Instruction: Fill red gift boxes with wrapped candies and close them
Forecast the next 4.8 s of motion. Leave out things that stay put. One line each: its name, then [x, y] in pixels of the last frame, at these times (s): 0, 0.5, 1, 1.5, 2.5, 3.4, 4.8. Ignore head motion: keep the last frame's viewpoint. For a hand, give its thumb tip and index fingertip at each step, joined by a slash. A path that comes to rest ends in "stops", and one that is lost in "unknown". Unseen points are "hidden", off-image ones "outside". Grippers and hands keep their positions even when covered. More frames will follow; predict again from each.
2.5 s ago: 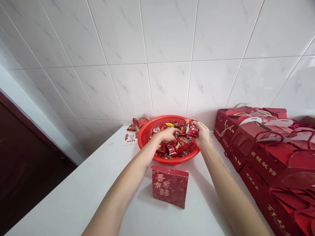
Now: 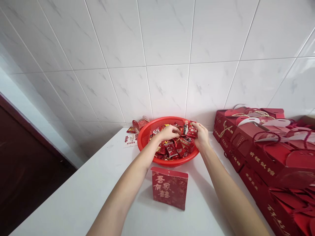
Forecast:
left hand: [177, 137]/[181, 137] [178, 149]/[182, 145] [178, 148]/[181, 143] [181, 141]/[179, 139] [179, 134]/[182, 131] [178, 126]/[179, 125] [180, 128]/[182, 122]

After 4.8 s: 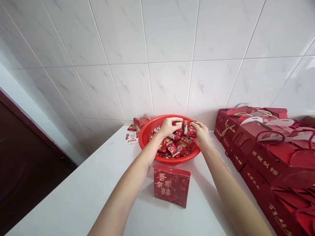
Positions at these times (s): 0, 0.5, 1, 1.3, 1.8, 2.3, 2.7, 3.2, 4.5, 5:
red plastic basket of candies: [171, 139] [171, 139] [171, 139] [171, 139] [171, 139] [171, 139] [171, 139] [171, 139] [174, 138] [178, 140]
bunch of red candy packets: [190, 129] [190, 129] [190, 131] [190, 131] [190, 131] [192, 128] [192, 128] [189, 130] [180, 142] [179, 151]
left hand: [181, 126]/[184, 120] [183, 127]/[185, 120] [185, 130]/[187, 122] [185, 131]/[188, 120] [183, 122]/[180, 127] [176, 122]/[176, 125] [178, 156]/[182, 157] [160, 156]/[163, 153] [173, 148]/[174, 147] [175, 155]/[173, 149]
right hand: [191, 123]/[193, 123] [190, 122]/[191, 123] [187, 122]/[189, 124] [186, 122]/[187, 124] [186, 123]/[187, 124] [193, 121]/[193, 123] [194, 120]/[194, 123] [189, 123]/[189, 124] [180, 139]/[177, 140] [179, 147]/[177, 149]

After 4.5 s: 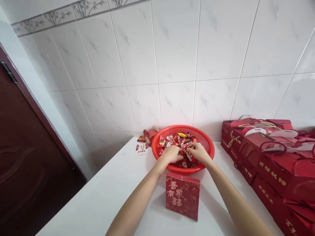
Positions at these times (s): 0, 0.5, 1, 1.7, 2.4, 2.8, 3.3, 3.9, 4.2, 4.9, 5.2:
red plastic basket of candies: [183, 149] [186, 150] [185, 140] [187, 150] stops
bunch of red candy packets: [188, 153] [188, 161] [187, 150] [196, 145] [201, 157] [220, 171] [230, 191] [243, 200] [244, 197] [224, 200] [216, 196]
yellow wrapped candy: [182, 135] [182, 135] [182, 135] [182, 135] [182, 175] [182, 191] [168, 181] [172, 133] [191, 146] stops
red and white wrapped candy: hidden hidden [179, 184] [179, 184] [179, 184] [178, 179] [165, 175] [171, 130] hidden hidden hidden
left hand: [181, 159]/[182, 157] [184, 166]/[181, 159] [185, 154]/[182, 154] [185, 154]/[187, 144] [181, 200]/[187, 183] [182, 204]/[184, 188] [173, 190]/[171, 183] [180, 144]/[178, 137] [187, 144]/[190, 142] [180, 167]/[181, 165] [181, 169]/[181, 161]
right hand: [188, 149]/[186, 151] [187, 158]/[185, 160] [187, 148]/[185, 149] [193, 138]/[191, 140] [200, 151]/[198, 151] [221, 160]/[219, 159] [234, 179]/[229, 176] [247, 186]/[239, 181] [247, 184]/[238, 180] [226, 185]/[221, 188] [214, 184]/[213, 191]

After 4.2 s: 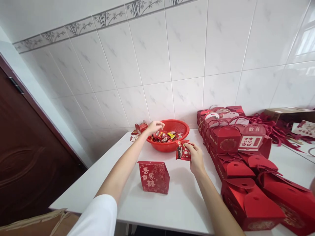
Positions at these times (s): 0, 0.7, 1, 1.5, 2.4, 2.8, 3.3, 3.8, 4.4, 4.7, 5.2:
bunch of red candy packets: [184, 151] [174, 154] [173, 155] [177, 153] [180, 148] [180, 149] [178, 148] [180, 149] [178, 151] [177, 152] [175, 153]
yellow wrapped candy: [171, 135] [171, 135] [171, 135] [171, 135] [169, 132] [168, 131] [165, 130] [161, 127] stops
left hand: [162, 129]/[165, 127] [161, 147]/[162, 146] [161, 148]/[163, 144] [163, 149]/[164, 143] [170, 135]/[168, 131] [168, 131]/[166, 129] [165, 132]/[168, 129] [165, 144]/[165, 140] [169, 143]/[171, 140] [172, 140]/[172, 139] [168, 146]/[172, 138]
right hand: [184, 143]/[184, 144] [174, 145]/[176, 150] [171, 148]/[174, 154] [174, 149]/[175, 154] [178, 143]/[180, 148] [180, 142]/[183, 146] [179, 141]/[181, 144] [182, 142]/[183, 145] [180, 143]/[181, 148] [179, 144]/[180, 149] [176, 145]/[178, 151]

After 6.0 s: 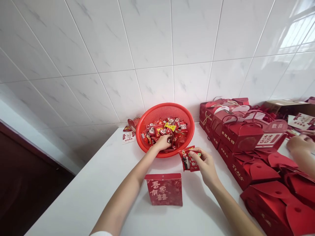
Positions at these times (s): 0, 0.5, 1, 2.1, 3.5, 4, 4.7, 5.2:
red gift box with gold characters: [164, 189] [164, 189] [164, 189] [164, 189] [164, 189] [159, 177] [166, 162] [164, 167]
bunch of red candy packets: [190, 159] [190, 158] [188, 158] [191, 157] [200, 195] [182, 183] [182, 171] [179, 171]
small bright red wrapped candy: hidden hidden hidden hidden [142, 194] [144, 174] [150, 164] [165, 147]
left hand: [169, 145]/[173, 139] [177, 146]/[173, 146] [177, 144]/[179, 146] [172, 144]/[175, 147] [153, 193]/[148, 213] [151, 171]/[157, 175] [155, 160]/[165, 148] [166, 144]/[170, 140]
right hand: [189, 150]/[189, 154] [190, 150]/[190, 155] [188, 150]/[188, 156] [192, 147]/[192, 153] [190, 189]/[183, 176] [172, 177]/[164, 169] [174, 163]/[168, 153] [173, 163]/[170, 145]

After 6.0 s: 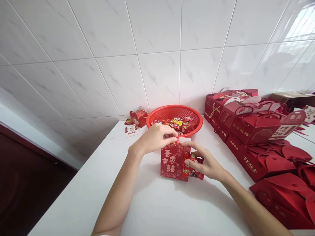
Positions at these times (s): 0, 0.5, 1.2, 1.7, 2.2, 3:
red gift box with gold characters: [175, 159] [176, 164] [174, 169] [173, 168] [178, 154] [187, 156]
bunch of red candy packets: [194, 167] [206, 149] [175, 149] hidden hidden hidden
left hand: [176, 139]/[177, 141] [175, 159]/[176, 143] [176, 161]/[179, 126] [174, 159]/[178, 122] [175, 148]/[183, 129] [173, 142]/[175, 146]
right hand: [186, 159]/[181, 147] [207, 133]/[204, 132] [178, 136]/[178, 141] [173, 140]/[168, 142] [188, 144]/[189, 131] [195, 148]/[188, 142]

